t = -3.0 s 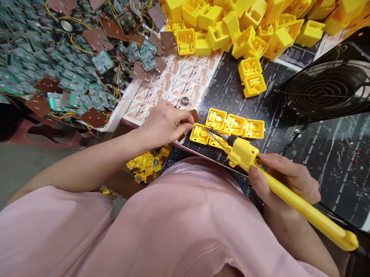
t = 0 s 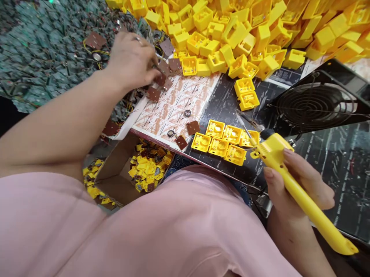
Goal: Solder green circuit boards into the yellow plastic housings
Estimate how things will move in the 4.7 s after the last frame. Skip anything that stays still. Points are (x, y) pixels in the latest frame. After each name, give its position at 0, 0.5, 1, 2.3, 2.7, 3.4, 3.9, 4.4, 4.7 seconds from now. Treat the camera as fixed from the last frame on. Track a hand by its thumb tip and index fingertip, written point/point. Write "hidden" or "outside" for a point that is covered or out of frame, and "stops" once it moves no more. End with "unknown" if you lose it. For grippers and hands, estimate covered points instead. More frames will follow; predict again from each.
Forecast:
yellow soldering iron: (292, 183) (286, 179) (282, 162) (291, 162) (284, 165) (275, 166) (282, 182) (288, 199) (269, 196)
brown-backed green circuit board: hidden hidden (158, 43) (251, 142) (244, 146) (240, 149) hidden hidden hidden
left hand: (157, 79)/(157, 69) (164, 88)/(165, 85) (183, 19)/(169, 35) (242, 141)/(239, 140) (238, 143)/(240, 140) (257, 140)/(248, 142) (207, 137)/(206, 140) (212, 136)/(206, 138) (215, 136)/(206, 139)
right hand: (260, 165)/(287, 152) (258, 164)/(288, 151) (250, 155)/(250, 149) (251, 149)/(266, 147) (247, 153)/(263, 152) (241, 155)/(252, 156) unknown

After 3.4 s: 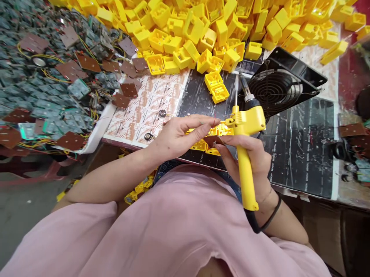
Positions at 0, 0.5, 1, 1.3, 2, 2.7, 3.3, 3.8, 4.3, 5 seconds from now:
yellow soldering iron: (244, 150) (252, 164) (259, 178) (246, 179) (252, 180) (259, 182) (263, 178) (258, 143) (232, 136) (248, 142)
brown-backed green circuit board: (213, 141) hidden hidden hidden hidden hidden hidden hidden hidden (159, 130)
yellow plastic housing: (199, 145) (199, 145) (199, 145) (199, 145) (199, 145) (199, 145) (199, 145) (199, 145) (197, 143) (184, 138)
yellow plastic housing: (214, 150) (214, 150) (214, 150) (214, 150) (214, 150) (214, 150) (214, 150) (214, 150) (214, 145) (201, 143)
yellow plastic housing: (209, 128) (209, 128) (209, 128) (209, 128) (209, 128) (209, 128) (209, 128) (209, 128) (209, 128) (197, 124)
yellow plastic housing: (224, 129) (224, 129) (224, 129) (224, 129) (224, 129) (224, 129) (224, 129) (224, 129) (223, 131) (212, 129)
left hand: (222, 129)/(219, 132) (183, 135)/(184, 138) (189, 133)/(185, 136) (192, 132)/(186, 137) (193, 132)/(186, 138) (189, 140)/(186, 145) (191, 139)/(186, 147) (189, 140)/(188, 138) (194, 151)/(205, 120) (101, 61)/(105, 63)

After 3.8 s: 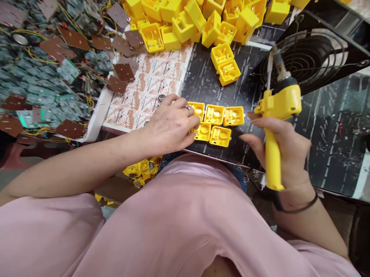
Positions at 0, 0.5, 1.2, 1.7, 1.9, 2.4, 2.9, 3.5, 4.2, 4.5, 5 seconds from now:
yellow soldering iron: (273, 132) (241, 124) (261, 131) (242, 129) (226, 113) (242, 127) (325, 160) (267, 151) (247, 150) (241, 149) (253, 150)
brown-backed green circuit board: hidden hidden (100, 48) (76, 21) (194, 108) (205, 117) hidden hidden hidden hidden hidden
yellow plastic housing: (203, 132) (199, 131) (185, 126) stops
yellow plastic housing: (220, 136) (219, 135) (205, 132) stops
yellow plastic housing: (214, 115) (214, 114) (201, 109) stops
yellow plastic housing: (234, 116) (229, 118) (218, 116) stops
left hand: (191, 128)/(190, 126) (197, 140)/(210, 105) (85, 31)/(92, 35) (141, 76)/(130, 61) (193, 104)/(192, 96) (204, 102)/(214, 106) (189, 99)/(190, 102) stops
right hand: (237, 139)/(247, 124) (216, 144)/(225, 119) (237, 129)/(242, 111) (217, 127)/(218, 122) (195, 125)/(199, 108) (210, 125)/(210, 123) (306, 158)/(357, 91) (241, 136)/(259, 122) (220, 134)/(233, 140) (217, 134)/(230, 140) (229, 135)/(244, 126)

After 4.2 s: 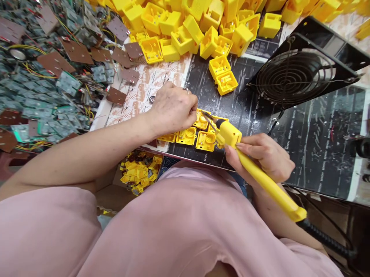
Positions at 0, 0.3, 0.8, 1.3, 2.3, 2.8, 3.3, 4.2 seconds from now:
yellow soldering iron: (249, 162) (242, 160) (255, 162) (261, 162) (256, 165) (264, 168) (268, 165) (276, 159)
left hand: (192, 109)/(190, 111) (192, 109)/(190, 110) (192, 109)/(190, 110) (190, 110)/(190, 111) (192, 113)/(188, 119) (191, 115)/(191, 120) (187, 110)/(189, 109) (207, 112)/(191, 119)
right hand: (221, 145)/(235, 151) (218, 145)/(232, 152) (230, 146)/(245, 139) (234, 146)/(250, 133) (226, 151)/(242, 157) (230, 153)/(243, 159) unknown

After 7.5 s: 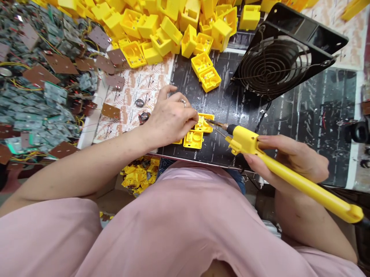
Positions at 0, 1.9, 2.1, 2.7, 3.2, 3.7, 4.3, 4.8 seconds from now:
yellow soldering iron: (272, 164) (270, 152) (252, 151) (260, 155) (240, 159) (261, 165) (275, 175) (228, 151)
brown-backed green circuit board: hidden outside (125, 88) (212, 148) (212, 145) (212, 145) hidden hidden
left hand: (193, 118)/(194, 125) (11, 41)/(42, 55) (133, 103)/(148, 99) (221, 157)/(221, 148) (212, 141)/(202, 141) (202, 133)/(212, 129) (190, 141)/(190, 144) (195, 148)/(194, 154)
right hand: (243, 153)/(253, 145) (234, 141)/(271, 122) (226, 141)/(235, 118) (215, 158)/(235, 141) (212, 151)/(208, 148) (221, 152)/(235, 164) (243, 170)/(246, 150) (198, 152)/(204, 140)

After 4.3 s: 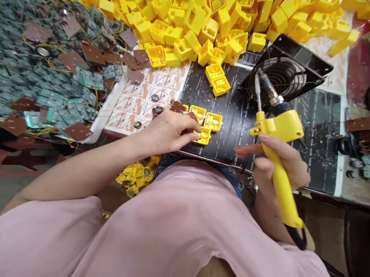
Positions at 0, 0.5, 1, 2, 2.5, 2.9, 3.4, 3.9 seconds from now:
yellow soldering iron: (277, 160) (236, 143) (293, 156) (260, 177) (265, 171) (269, 167) (256, 167) (256, 169)
left hand: (200, 134)/(199, 138) (204, 141)/(202, 146) (190, 126)/(188, 132) (195, 130)/(189, 137) (196, 129)/(188, 137) (196, 131)/(190, 138) (195, 125)/(191, 131) (195, 126)/(190, 130)
right hand: (249, 159)/(254, 139) (207, 144)/(216, 131) (294, 172)/(294, 122) (235, 166)/(244, 170) unknown

